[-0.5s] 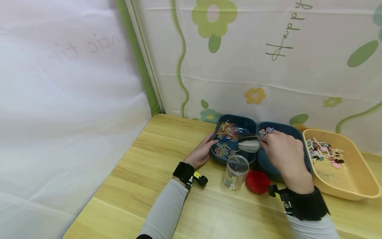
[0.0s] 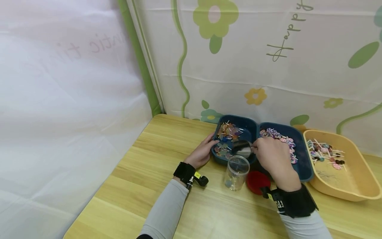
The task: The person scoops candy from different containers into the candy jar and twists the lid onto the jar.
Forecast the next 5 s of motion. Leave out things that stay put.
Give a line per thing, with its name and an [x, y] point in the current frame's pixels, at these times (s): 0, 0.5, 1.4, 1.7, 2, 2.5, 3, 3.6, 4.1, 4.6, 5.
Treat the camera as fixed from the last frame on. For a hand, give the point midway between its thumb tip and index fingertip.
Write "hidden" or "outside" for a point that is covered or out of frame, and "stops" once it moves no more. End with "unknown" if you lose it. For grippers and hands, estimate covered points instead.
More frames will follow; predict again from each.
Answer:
metal scoop: [242, 149] [233, 154] [228, 149] [228, 146] [230, 143] [234, 138] [252, 141] [267, 160] [263, 150] [249, 145] [244, 147]
yellow lollipop: hidden hidden hidden [217, 147] [219, 142] [228, 139] [260, 147] [267, 164] hidden hidden hidden
right hand: [254, 150] [244, 157] [240, 152] [243, 148] [245, 147] [251, 141] [276, 145] [291, 162] [286, 153] [264, 148] [256, 147]

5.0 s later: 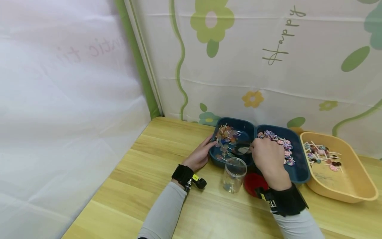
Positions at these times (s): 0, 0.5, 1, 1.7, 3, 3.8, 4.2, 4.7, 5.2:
metal scoop: [242, 149] [232, 148] [225, 147] [226, 147] [241, 131] [261, 156] [262, 154] [262, 151] [246, 148]
pale lollipop: hidden hidden hidden hidden [245, 135] [260, 162] [246, 161] hidden hidden
right hand: [253, 149] [243, 150] [240, 149] [242, 150] [257, 138] [285, 156] [286, 157] [283, 153] [260, 151]

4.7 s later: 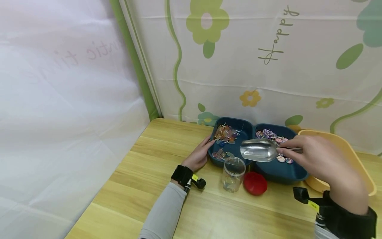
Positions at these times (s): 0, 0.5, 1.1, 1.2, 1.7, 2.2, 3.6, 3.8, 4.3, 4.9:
metal scoop: [260, 150] [244, 147] [225, 146] [224, 149] [227, 146] [233, 136] [260, 153] [260, 153] [254, 144] [239, 150]
blue lollipop: hidden hidden [215, 148] [214, 150] [215, 147] [236, 141] hidden hidden hidden hidden
right hand: [280, 151] [258, 149] [238, 149] [238, 150] [242, 149] [251, 142] [283, 155] [284, 154] [271, 148] [250, 153]

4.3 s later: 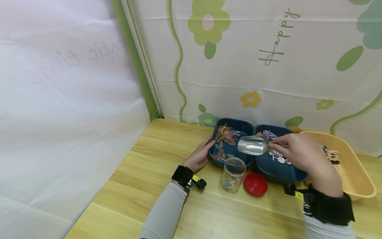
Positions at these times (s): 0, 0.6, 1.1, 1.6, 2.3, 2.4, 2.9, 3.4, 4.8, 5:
metal scoop: [254, 145] [240, 151] [226, 155] [227, 150] [233, 144] [236, 144] [253, 144] [260, 158] [238, 149] [225, 149]
pink lollipop: hidden hidden [216, 155] [216, 151] [222, 146] [226, 144] [245, 145] [258, 163] hidden hidden
right hand: [271, 148] [250, 153] [239, 157] [243, 152] [251, 147] [254, 146] [276, 147] [285, 157] [248, 152] [239, 153]

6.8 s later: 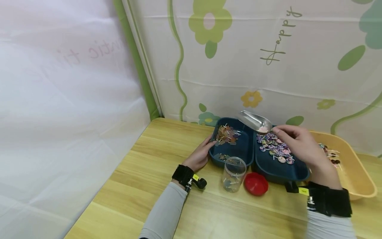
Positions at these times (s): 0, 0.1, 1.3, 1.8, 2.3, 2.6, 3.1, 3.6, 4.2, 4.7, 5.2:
metal scoop: [257, 122] [259, 127] [249, 141] [231, 135] [225, 144] [227, 151] [229, 145] [254, 145] [265, 165] [254, 149] [229, 136]
bunch of colorful lollipops: hidden hidden hidden [228, 136] [221, 144] [221, 152] [224, 145] [253, 145] [248, 166] hidden hidden
right hand: [276, 132] [282, 136] [263, 146] [242, 142] [240, 151] [241, 158] [246, 153] [276, 151] [289, 166] [266, 151] [240, 142]

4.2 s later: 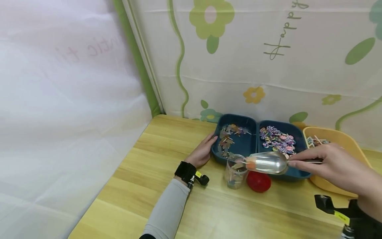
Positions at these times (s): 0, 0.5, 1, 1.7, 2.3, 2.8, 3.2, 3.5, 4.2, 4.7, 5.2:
metal scoop: [268, 163] [257, 146] [231, 133] [229, 137] [234, 140] [256, 141] [263, 158] [267, 152] [242, 129] [228, 149] [230, 144]
blue tray of swirl lollipops: [284, 150] [284, 150] [284, 150] [284, 150] [284, 150] [284, 150] [284, 150] [284, 150] [281, 152] [284, 156] [287, 161]
orange lollipop: hidden hidden hidden [221, 135] [223, 137] [248, 140] [255, 163] hidden hidden hidden hidden
right hand: [293, 164] [270, 149] [242, 139] [242, 143] [250, 149] [280, 150] [287, 158] [289, 153] [255, 133] [241, 149] [247, 149]

